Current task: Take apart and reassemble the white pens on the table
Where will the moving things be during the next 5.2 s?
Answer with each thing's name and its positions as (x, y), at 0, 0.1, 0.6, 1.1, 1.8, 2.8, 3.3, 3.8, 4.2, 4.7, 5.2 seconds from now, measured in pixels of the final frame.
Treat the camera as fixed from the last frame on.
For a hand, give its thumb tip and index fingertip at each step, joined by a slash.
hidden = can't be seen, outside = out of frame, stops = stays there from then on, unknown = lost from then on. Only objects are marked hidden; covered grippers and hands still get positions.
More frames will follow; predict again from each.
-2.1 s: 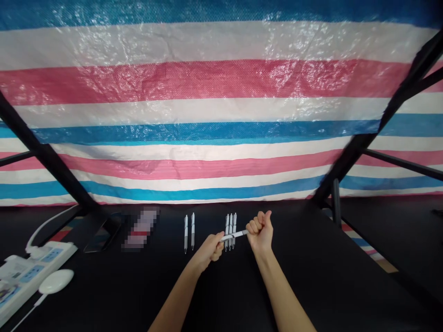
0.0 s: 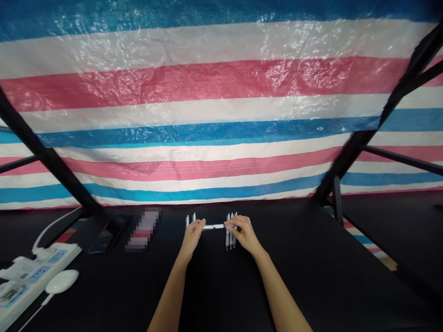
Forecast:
white click pen with grey grip: (217, 226) (218, 226) (218, 226) (209, 221) (212, 223) (218, 225) stops
right hand: (225, 226)/(223, 225) (225, 226)/(223, 224) (226, 225)/(223, 226) (236, 219)/(233, 218) (234, 220)/(231, 219) (228, 224)/(225, 223) (227, 225)/(223, 224) (229, 223)/(226, 227) (228, 225)/(225, 223) (229, 223)/(229, 226) (232, 225)/(230, 222)

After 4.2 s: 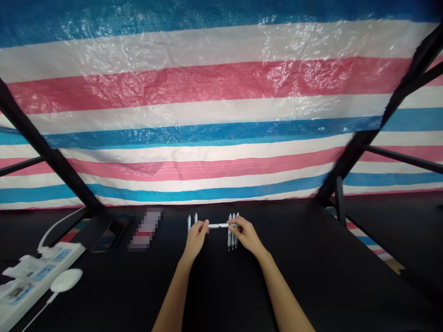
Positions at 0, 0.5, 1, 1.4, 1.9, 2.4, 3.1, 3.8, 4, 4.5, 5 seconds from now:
white click pen with grey grip: (221, 225) (222, 225) (221, 222) (221, 222) (222, 221) (221, 221) (210, 229) (208, 234) stops
left hand: (207, 220)/(207, 233) (210, 223)/(211, 222) (206, 221)/(206, 219) (207, 222)/(208, 220) (208, 222)/(208, 220) (206, 221)/(207, 219) (201, 216)/(196, 209) (208, 218)/(201, 208) (210, 220)/(205, 210) (207, 218)/(200, 206) (208, 219)/(202, 208)
right hand: (230, 225)/(227, 224) (231, 223)/(230, 227) (234, 225)/(232, 222) (236, 219)/(237, 230) (235, 219)/(235, 220) (235, 221)/(234, 223) (221, 238)/(225, 242) (216, 243)/(217, 248) (226, 228)/(226, 235) (237, 220)/(238, 226) (237, 221)/(237, 227)

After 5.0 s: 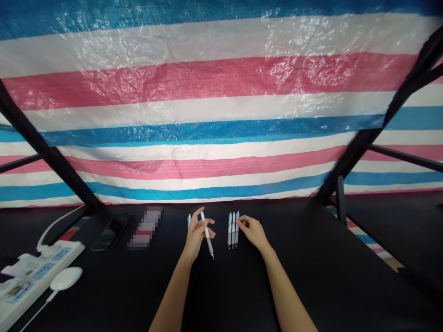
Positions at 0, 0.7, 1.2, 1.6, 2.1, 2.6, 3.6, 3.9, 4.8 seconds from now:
white click pen with grey grip: (208, 235) (209, 236) (208, 237) (207, 238) (184, 230) hidden hidden hidden (181, 231)
white click pen with grey grip: (237, 230) (237, 230) (237, 230) (237, 230) (237, 230) (237, 230) (243, 225) (235, 212) (223, 223)
left hand: (208, 218)/(202, 207) (211, 220)/(206, 209) (211, 221)/(202, 206) (211, 221)/(207, 209) (187, 214)/(180, 208) (193, 221)/(185, 207) (195, 225)/(196, 209) (204, 221)/(203, 207) (207, 220)/(209, 222)
right hand: (237, 220)/(238, 226) (237, 221)/(237, 226) (236, 222)/(237, 227) (236, 222)/(235, 227) (237, 221)/(236, 225) (237, 225)/(235, 227) (242, 223)/(240, 217) (239, 217)/(232, 213) (233, 219)/(230, 222)

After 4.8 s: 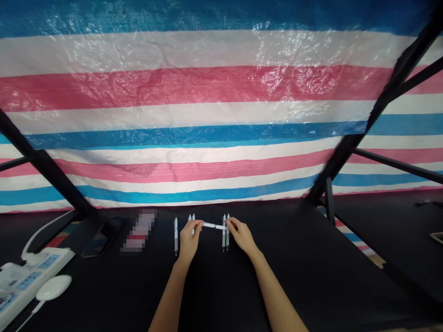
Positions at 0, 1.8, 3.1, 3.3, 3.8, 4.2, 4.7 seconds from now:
white click pen with grey grip: (216, 226) (213, 224) (208, 226) (206, 225) (208, 226) (212, 229) (212, 228)
right hand: (227, 221)/(225, 224) (222, 228)/(222, 215) (229, 225)/(226, 223) (230, 224)/(227, 223) (229, 225)/(226, 224) (219, 229)/(217, 228) (220, 232)/(221, 222)

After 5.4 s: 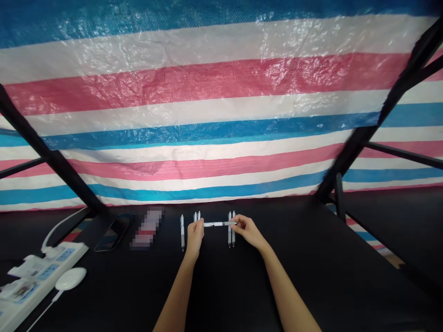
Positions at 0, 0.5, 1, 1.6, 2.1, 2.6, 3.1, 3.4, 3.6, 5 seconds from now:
white click pen with grey grip: (219, 223) (223, 222) (224, 215) (221, 219) (224, 221) (221, 225) (217, 223) (216, 226) (216, 228) (218, 241)
left hand: (204, 217)/(197, 231) (213, 224)/(211, 223) (202, 215)/(205, 233) (205, 215)/(205, 230) (212, 222)/(214, 220) (207, 223)/(209, 226) (202, 224)/(204, 224) (199, 224)/(202, 222) (198, 225)/(202, 223) (220, 223)/(217, 211)
right hand: (230, 224)/(231, 226) (239, 211)/(244, 231) (241, 211)/(243, 227) (234, 219)/(234, 220) (240, 212)/(245, 231) (235, 214)/(243, 235) (229, 225)/(228, 221) (228, 229)/(228, 229) (228, 231)/(228, 233) (237, 215)/(235, 224)

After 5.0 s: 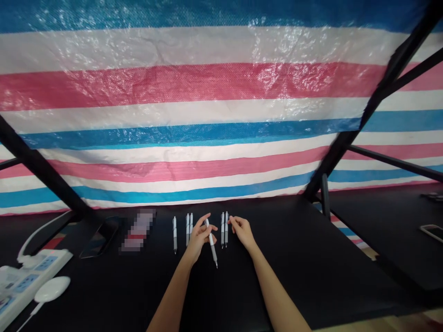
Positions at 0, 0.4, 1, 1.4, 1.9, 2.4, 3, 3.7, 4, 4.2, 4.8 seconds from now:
white click pen with grey grip: (211, 243) (210, 240) (209, 241) (208, 233) (205, 238) (204, 237) (205, 238) (177, 232) stops
left hand: (213, 224)/(210, 212) (209, 222)/(207, 211) (210, 221)/(208, 213) (210, 216)/(205, 208) (210, 218)/(210, 213) (208, 218)/(207, 212) (210, 218)/(209, 212) (177, 216)/(173, 209) (186, 217)/(185, 209) (191, 216)/(189, 209) (209, 221)/(210, 216)
right hand: (230, 215)/(228, 225) (232, 215)/(229, 225) (231, 217)/(229, 226) (231, 216)/(229, 226) (231, 216)/(229, 226) (231, 216)/(229, 226) (232, 216)/(229, 226) (232, 216)/(229, 226) (226, 222)/(229, 231) (223, 226)/(228, 231) (219, 234)/(223, 235)

